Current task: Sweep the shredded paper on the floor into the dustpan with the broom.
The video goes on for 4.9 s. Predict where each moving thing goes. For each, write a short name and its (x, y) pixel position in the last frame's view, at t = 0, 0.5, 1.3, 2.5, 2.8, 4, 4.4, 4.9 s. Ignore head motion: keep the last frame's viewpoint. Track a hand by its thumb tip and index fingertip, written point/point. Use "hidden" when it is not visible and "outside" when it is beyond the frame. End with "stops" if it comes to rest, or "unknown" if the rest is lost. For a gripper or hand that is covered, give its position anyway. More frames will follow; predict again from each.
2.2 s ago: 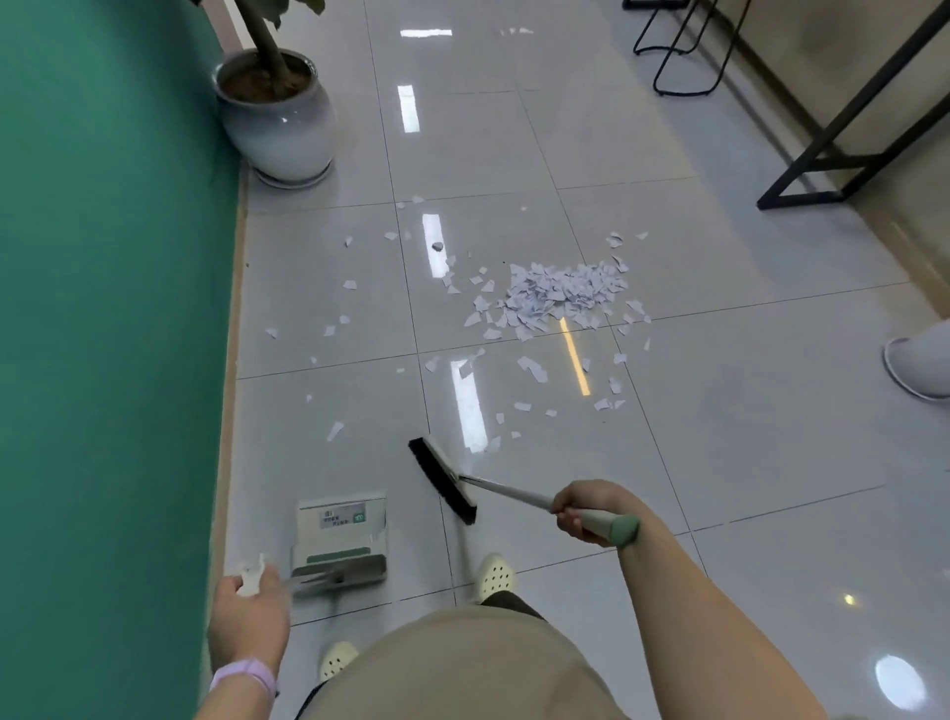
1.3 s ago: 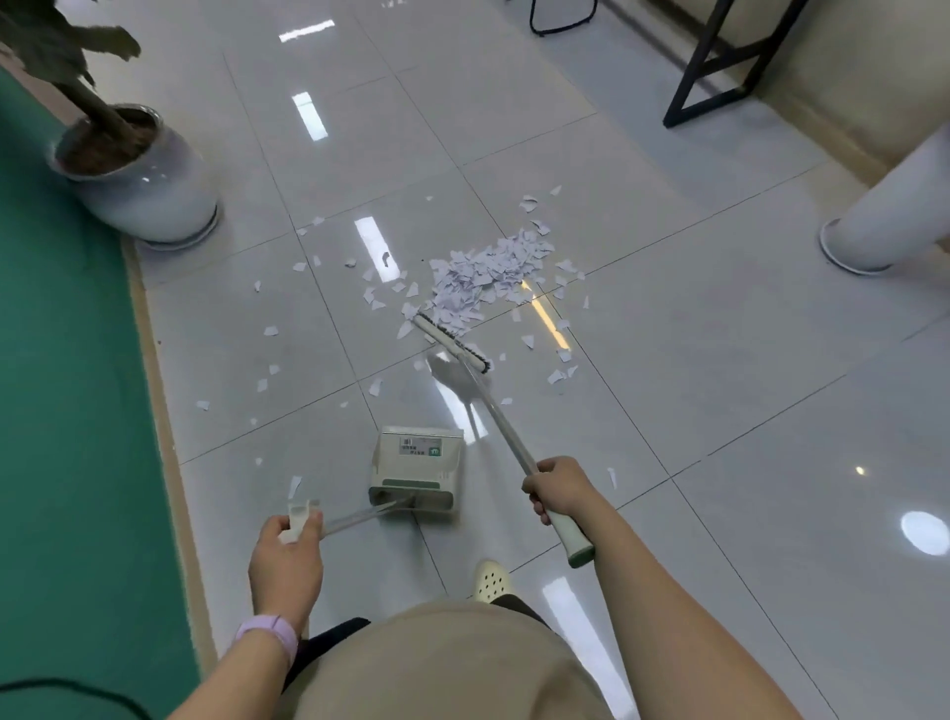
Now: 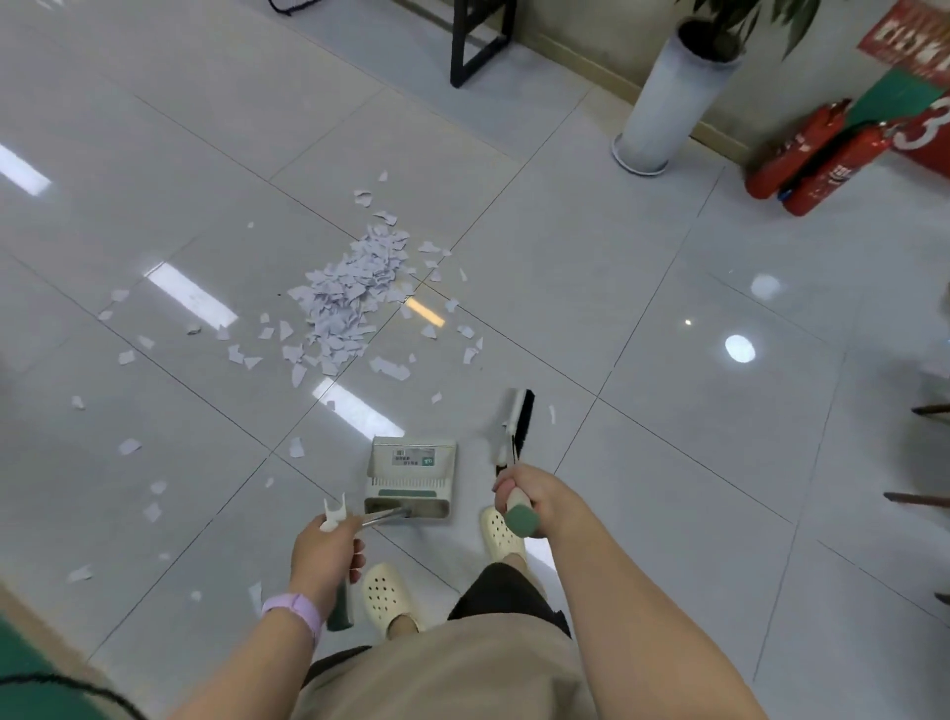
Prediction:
broom with green-tipped handle: (514, 445) (570, 345) (669, 394) (335, 427) (228, 679) (298, 325) (163, 407) outside
long-handled dustpan: (410, 478) (423, 453) (499, 399) (324, 597) outside (220, 545) (149, 593) outside
left hand: (357, 520)/(357, 528) (391, 495)/(397, 506) (440, 424)/(455, 458) (283, 702)/(333, 703) outside (187, 656)/(238, 652) (136, 711)/(186, 706) outside
right hand: (498, 496)/(503, 488) (628, 396)/(630, 394) (631, 428)/(639, 418) (403, 478)/(403, 457) (307, 662)/(306, 641) (322, 364)/(318, 350) (211, 444)/(200, 432) outside

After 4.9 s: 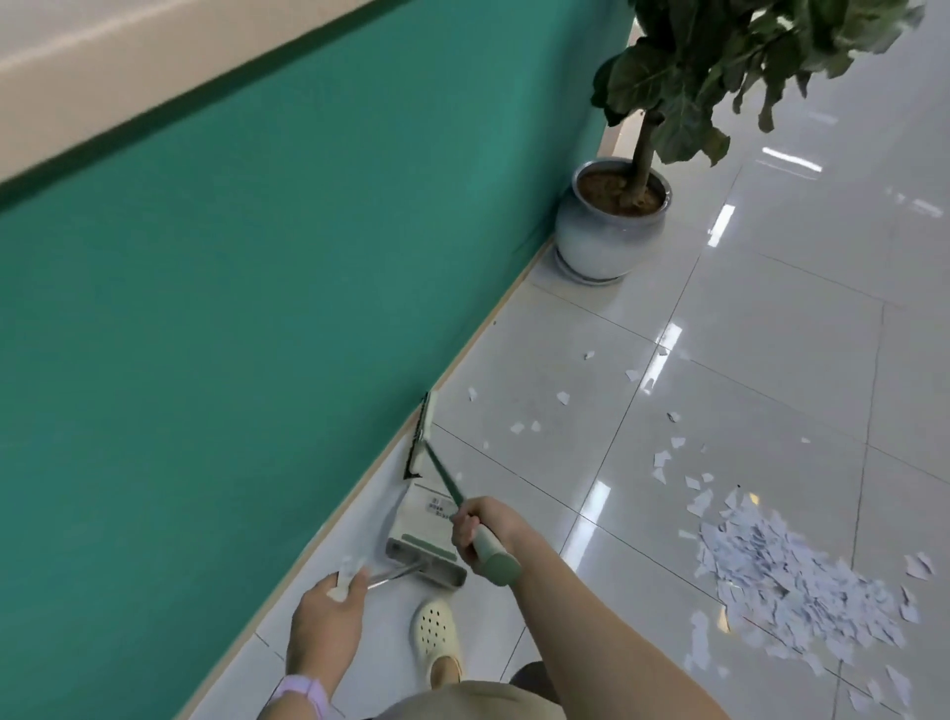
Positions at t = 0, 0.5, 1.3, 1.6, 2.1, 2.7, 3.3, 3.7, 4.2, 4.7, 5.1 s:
broom with green-tipped handle: (445, 478) (567, 484) (630, 367) (551, 339) (559, 329) (700, 374) (622, 243) (642, 250) (723, 307) (750, 282) (736, 214)
long-handled dustpan: (426, 536) (412, 512) (502, 441) (508, 404) (482, 351) (512, 326) (571, 281) (589, 252) (623, 220) (641, 217) (628, 205)
left hand: (364, 566)/(358, 591) (348, 525)/(333, 557) (455, 446)/(443, 487) (455, 423)/(444, 462) (433, 363)/(428, 388) (472, 321)/(466, 348) (524, 278)/(520, 301) (549, 260)/(548, 276) (592, 215)/(584, 232) (600, 195)/(584, 213) (597, 190)/(587, 207)
right hand: (454, 530)/(465, 518) (577, 541)/(584, 535) (627, 413)/(642, 408) (558, 375)/(568, 369) (560, 360)/(572, 354) (678, 393)/(683, 386) (619, 274)/(631, 269) (643, 265)/(652, 265) (728, 331)/(731, 332) (726, 286)/(733, 281) (717, 229)/(727, 229)

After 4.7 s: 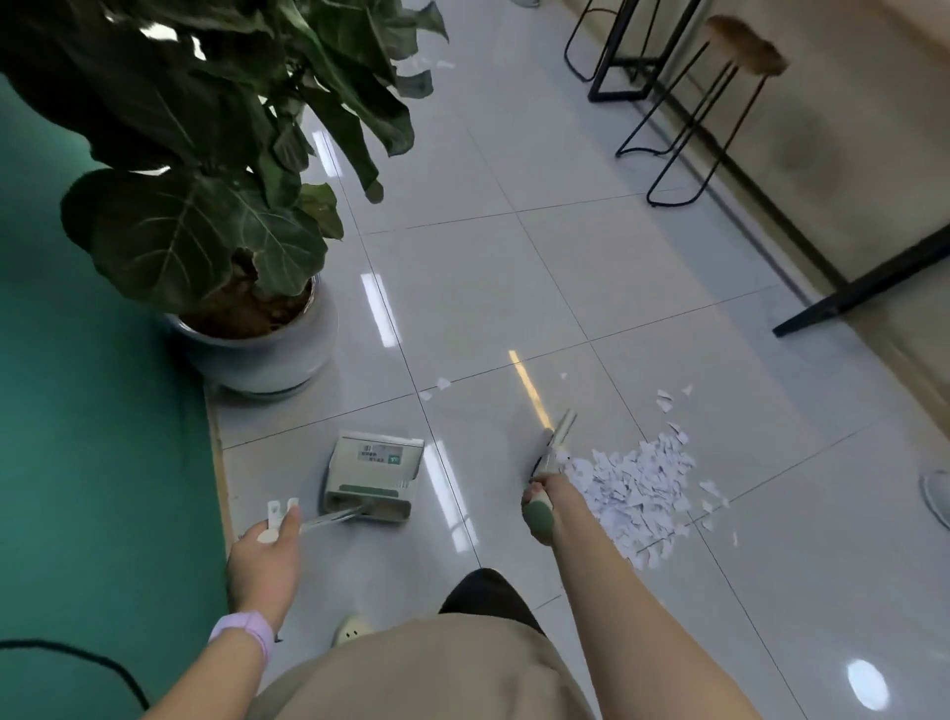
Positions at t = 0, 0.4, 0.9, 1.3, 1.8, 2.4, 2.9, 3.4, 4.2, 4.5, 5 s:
broom with green-tipped handle: (548, 468) (461, 378) (501, 343) (615, 367) (626, 300) (565, 278) (689, 339) (765, 335) (746, 275) (786, 287) (873, 300)
long-handled dustpan: (371, 477) (333, 457) (384, 393) (472, 329) (538, 274) (472, 237) (526, 249) (662, 263) (723, 205) (721, 209) (798, 249)
left hand: (293, 506)/(294, 547) (275, 484)/(285, 522) (353, 403)/(361, 434) (434, 321)/(436, 355) (484, 264)/(476, 291) (433, 222)/(424, 247) (501, 234)/(492, 259) (633, 243)/(617, 263) (696, 184)/(682, 195) (708, 198)/(694, 206) (776, 216)/(760, 220)
right hand: (529, 485)/(535, 482) (458, 409)/(471, 408) (515, 364)/(524, 362) (624, 399)/(629, 402) (622, 315)/(633, 317) (566, 290)/(570, 296) (675, 360)/(684, 360) (751, 356)/(753, 360) (742, 286)/(745, 289) (788, 278)/(769, 313) (881, 295)/(847, 322)

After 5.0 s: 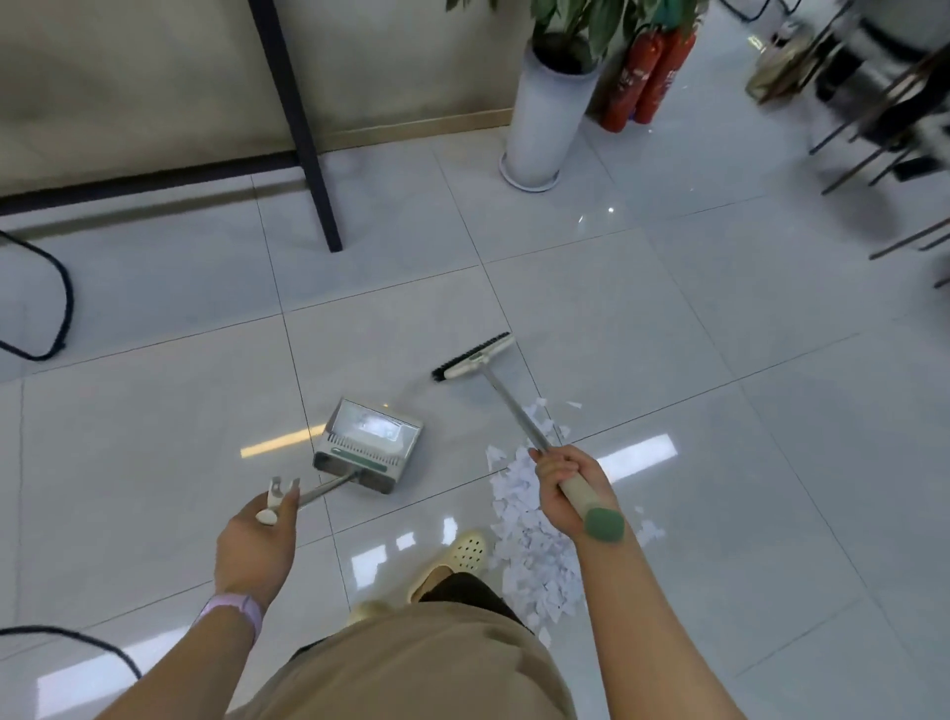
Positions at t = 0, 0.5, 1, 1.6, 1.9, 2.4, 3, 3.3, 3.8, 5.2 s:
broom with green-tipped handle: (520, 416) (576, 438) (527, 514) (585, 542) (587, 578) (510, 587) (485, 612) (471, 654) (424, 630) (332, 518)
long-handled dustpan: (368, 445) (449, 398) (413, 411) (425, 441) (477, 463) (503, 480) (472, 470) (457, 462) (417, 440) (264, 447)
pile of shredded white paper: (534, 534) (534, 534) (534, 534) (534, 534) (534, 534) (510, 520) (500, 525) (493, 511) (479, 469) (396, 364)
left hand: (293, 485)/(293, 506) (369, 408)/(357, 414) (377, 387)/(356, 402) (442, 406)/(415, 412) (486, 435)/(460, 437) (544, 440)/(515, 429) (490, 442)/(469, 428) (419, 407)/(387, 402) (353, 400)/(316, 414) (103, 464)/(120, 524)
right hand: (551, 454)/(535, 445) (585, 466)/(580, 472) (518, 550)/(519, 553) (536, 593)/(536, 601) (548, 613)/(548, 617) (470, 647)/(467, 650) (421, 698)/(421, 696) outside (381, 692)/(378, 708) (339, 522)/(351, 524)

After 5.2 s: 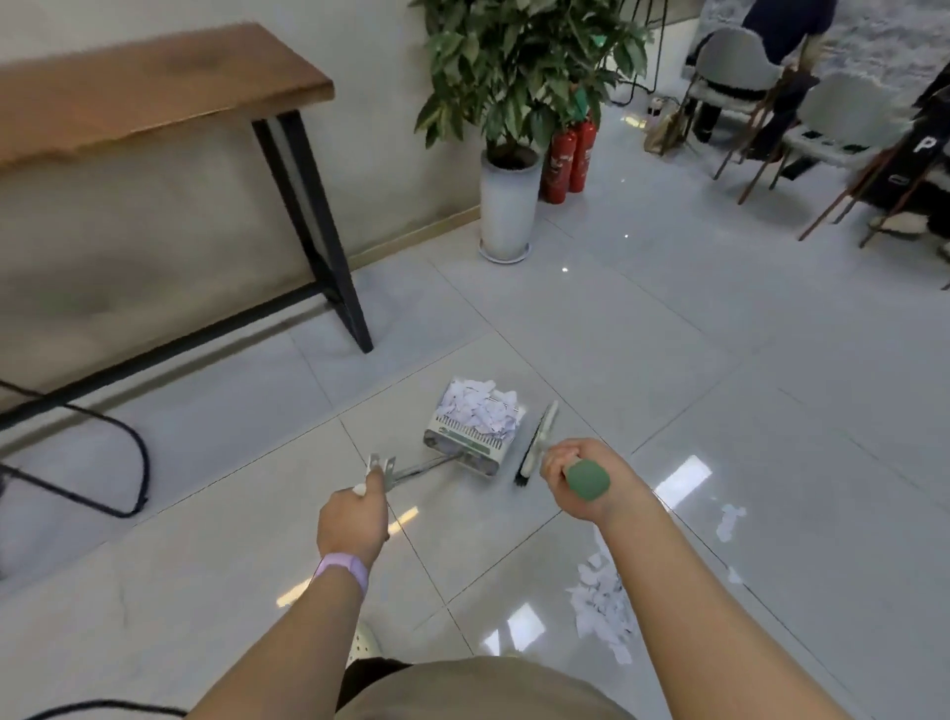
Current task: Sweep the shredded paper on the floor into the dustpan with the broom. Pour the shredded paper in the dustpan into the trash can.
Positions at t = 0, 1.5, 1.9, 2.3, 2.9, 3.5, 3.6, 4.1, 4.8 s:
broom with green-tipped handle: (549, 451) outside outside outside hidden hidden hidden hidden hidden
long-handled dustpan: (473, 426) outside outside outside hidden hidden hidden hidden hidden
pile of shredded white paper: (478, 407) outside outside outside hidden hidden hidden hidden hidden
left hand: (371, 462)/(383, 514) outside outside outside unknown
right hand: (553, 454)/(566, 449) outside outside outside unknown

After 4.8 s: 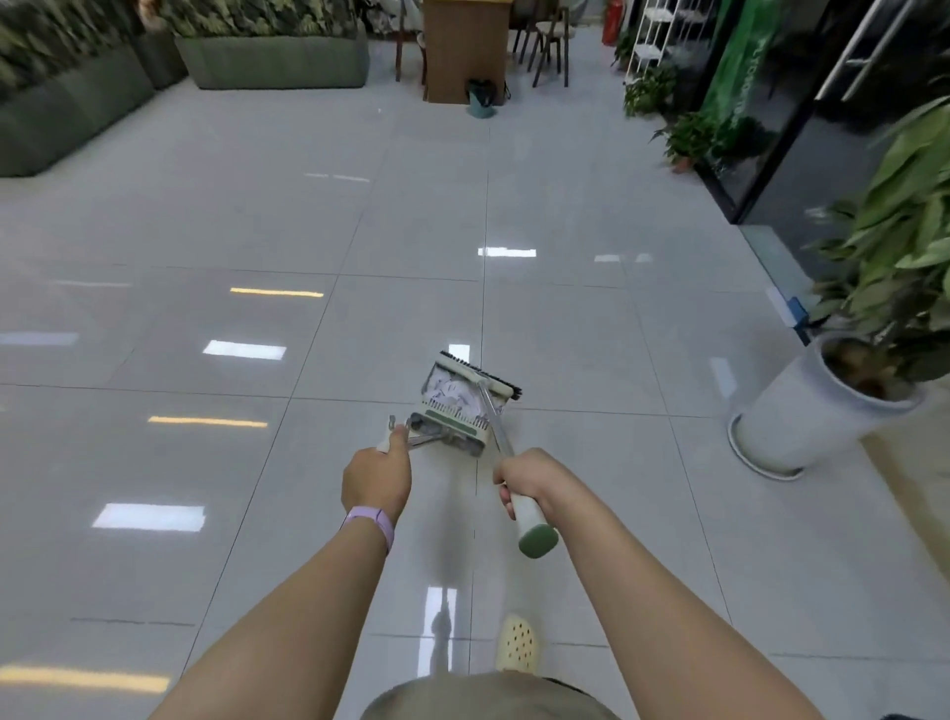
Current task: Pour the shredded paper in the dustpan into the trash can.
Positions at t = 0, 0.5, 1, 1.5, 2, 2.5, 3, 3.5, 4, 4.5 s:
broom with green-tipped handle: (499, 434) (500, 259) (499, 165) (519, 101) (495, 66) (498, 38) (507, 14) outside outside outside
long-handled dustpan: (457, 405) (465, 249) (476, 151) (500, 96) (478, 64) (485, 32) (494, 10) outside outside outside
pile of shredded white paper: (454, 395) (464, 241) (475, 145) (498, 91) (476, 60) (484, 29) (492, 7) outside outside outside
left hand: (398, 425)/(403, 471) (431, 262)/(437, 296) (449, 156)/(449, 183) (478, 98)/(481, 120) (460, 61)/(463, 81) (470, 32)/(470, 47) (479, 9)/(481, 19) outside/(479, 5) outside outside
right hand: (504, 485)/(499, 483) (511, 288)/(508, 291) (501, 180)/(500, 188) (527, 115)/(526, 119) (500, 77)/(499, 76) (501, 46)/(499, 50) (511, 21)/(510, 24) (506, 6)/(506, 8) outside outside

